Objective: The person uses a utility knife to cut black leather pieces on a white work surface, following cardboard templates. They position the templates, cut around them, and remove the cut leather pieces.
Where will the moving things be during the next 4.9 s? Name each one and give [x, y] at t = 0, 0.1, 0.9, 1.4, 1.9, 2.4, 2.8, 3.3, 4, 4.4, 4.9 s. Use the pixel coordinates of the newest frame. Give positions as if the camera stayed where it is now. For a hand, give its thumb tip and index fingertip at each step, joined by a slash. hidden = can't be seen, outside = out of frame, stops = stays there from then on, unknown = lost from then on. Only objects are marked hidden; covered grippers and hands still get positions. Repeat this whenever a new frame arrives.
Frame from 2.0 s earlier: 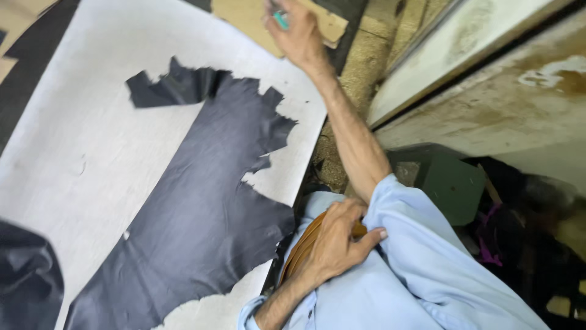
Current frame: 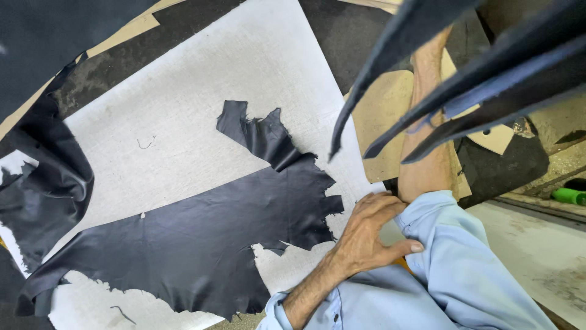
teal utility knife: hidden hidden hidden [380, 81] [261, 130] [256, 159] [270, 163] [273, 163] [271, 167] [273, 164] [184, 203]
left hand: [418, 251]/[404, 212] [420, 254]/[404, 210] [440, 246]/[425, 213] [426, 239]/[413, 213] [274, 275]/[263, 245] [4, 242]/outside outside outside outside outside outside

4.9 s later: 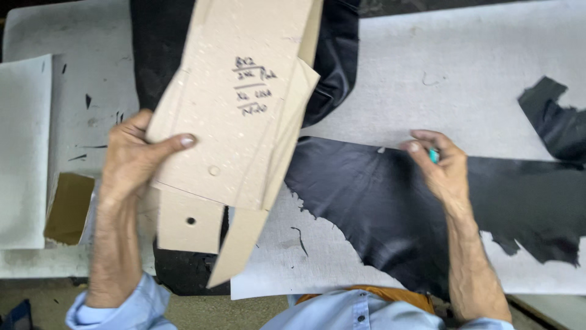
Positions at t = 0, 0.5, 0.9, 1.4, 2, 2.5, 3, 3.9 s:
teal utility knife: [433, 155] [425, 185] [433, 187] [548, 228] outside outside outside outside
stack of cardboard templates: [240, 115] [375, 148] [398, 152] [518, 175] outside outside outside [559, 85]
left hand: [187, 139]/[178, 130] [330, 182]/[320, 160] [356, 206]/[335, 161] [426, 202]/[429, 162] [578, 158]/[558, 133] [560, 152]/[541, 130] [548, 156]/[534, 136] [486, 159]/[465, 133]
right hand: [413, 147]/[415, 137] [406, 174]/[410, 161] [403, 188]/[411, 166] [510, 218]/[520, 190] outside outside outside outside

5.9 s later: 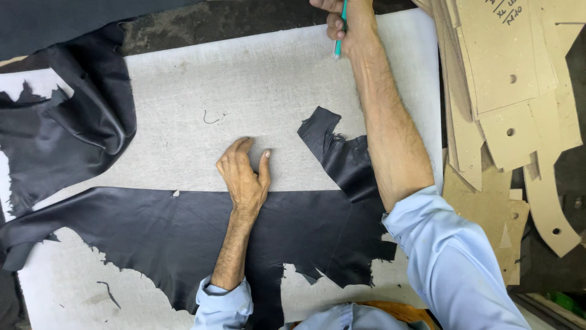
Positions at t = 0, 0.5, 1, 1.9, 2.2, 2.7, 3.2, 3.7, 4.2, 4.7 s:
teal utility knife: [342, 26] [306, 61] [520, 37] [525, 251] [438, 264] [356, 256] [358, 256] [278, 308] [390, 229] [393, 203]
long curved cardboard template marked Fx2: hidden [266, 10] [344, 59] [428, 112] [330, 201] [259, 219] [263, 218] [225, 227] [250, 221] [249, 219]
left hand: [267, 153]/[250, 140] [269, 152]/[251, 139] [270, 148]/[252, 135] [371, 274]/[357, 229] [257, 275]/[256, 266] [147, 244]/[142, 232] [162, 244]/[149, 230] [142, 251]/[132, 240] [140, 250]/[129, 237] [143, 252]/[133, 237]
right hand: outside outside/[272, 2] outside/[574, 3] [552, 246]/[543, 253] [426, 246]/[423, 252] [343, 240]/[338, 250] [346, 239]/[341, 247] [290, 289]/[299, 282] [384, 225]/[391, 216] [396, 199]/[396, 184]

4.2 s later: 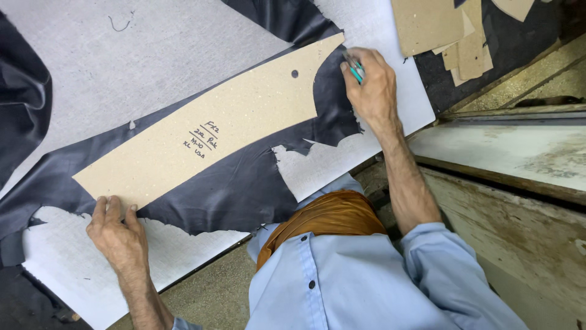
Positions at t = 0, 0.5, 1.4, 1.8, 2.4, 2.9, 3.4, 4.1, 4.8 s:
teal utility knife: [354, 70] [346, 41] [320, 141] [316, 143] [323, 142] [323, 140] [323, 140] [321, 141] [334, 129]
left hand: [134, 209]/[115, 202] [137, 208]/[119, 199] [124, 222]/[117, 217] [119, 223]/[113, 219] [123, 222]/[118, 217] [121, 219]/[118, 215] [121, 219]/[118, 215] [119, 220]/[117, 216] [115, 215]/[108, 208]
right hand: [347, 69]/[350, 55] [348, 37]/[340, 17] [314, 132]/[311, 117] [314, 133]/[308, 118] [319, 132]/[310, 117] [321, 130]/[311, 116] [320, 130]/[311, 115] [324, 133]/[312, 114] [331, 121]/[323, 103]

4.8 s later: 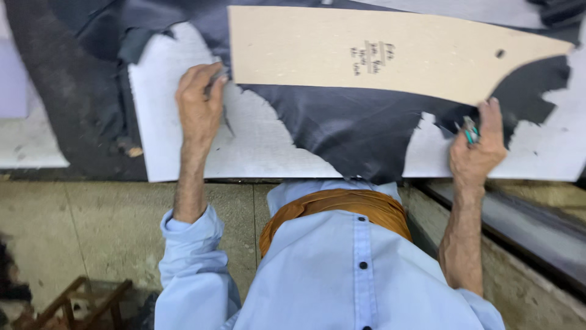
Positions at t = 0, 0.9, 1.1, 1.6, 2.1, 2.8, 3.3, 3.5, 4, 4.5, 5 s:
teal utility knife: [470, 133] hidden hidden outside [510, 104] [456, 135] [466, 137] [465, 139] [465, 141] [466, 141] [509, 128]
long curved cardboard template marked Fx2: [389, 55] [378, 41] [378, 37] [361, 59] [347, 61] [361, 62] [372, 65] [370, 65] [371, 67] [372, 67] [385, 56]
left hand: [223, 80]/[220, 69] [275, 68]/[248, 53] [283, 69]/[244, 52] [262, 90]/[226, 68] [256, 91]/[222, 70] [238, 98]/[214, 81] [218, 95]/[216, 85] [221, 94]/[216, 85] [219, 95]/[212, 84] [217, 90]/[210, 82] [179, 107]/[170, 93]

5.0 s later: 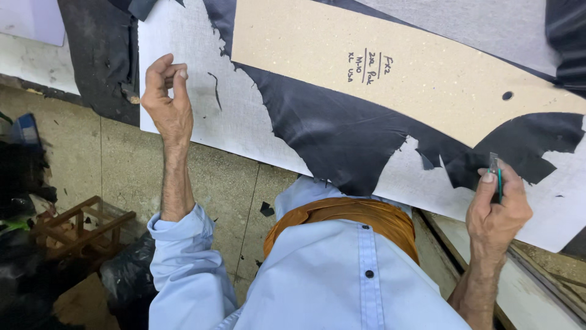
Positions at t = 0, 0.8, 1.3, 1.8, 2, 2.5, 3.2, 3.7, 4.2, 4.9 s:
teal utility knife: [496, 176] [375, 146] [362, 121] [305, 93] [301, 98] [330, 109] [361, 127] [536, 212] [540, 170] hidden
long curved cardboard template marked Fx2: [394, 69] [386, 77] [397, 81] [425, 90] [422, 94] [397, 96] [362, 78] [383, 82] [360, 67] [352, 67]
left hand: [181, 70]/[174, 55] [263, 71]/[281, 30] [259, 57]/[285, 28] [299, 44]/[335, 35] [300, 47]/[334, 35] [271, 61]/[314, 35] [376, 103]/[451, 104] [376, 86]/[433, 101] [480, 105]/[526, 102] [476, 114]/[528, 114]
right hand: [488, 175]/[494, 167] [370, 145]/[379, 137] [355, 121]/[362, 113] [260, 82]/[254, 72] [252, 85]/[249, 76] [275, 87]/[280, 84] [313, 120]/[314, 113] [474, 179]/[477, 170] [536, 159]/[549, 159] [544, 144]/[554, 137]

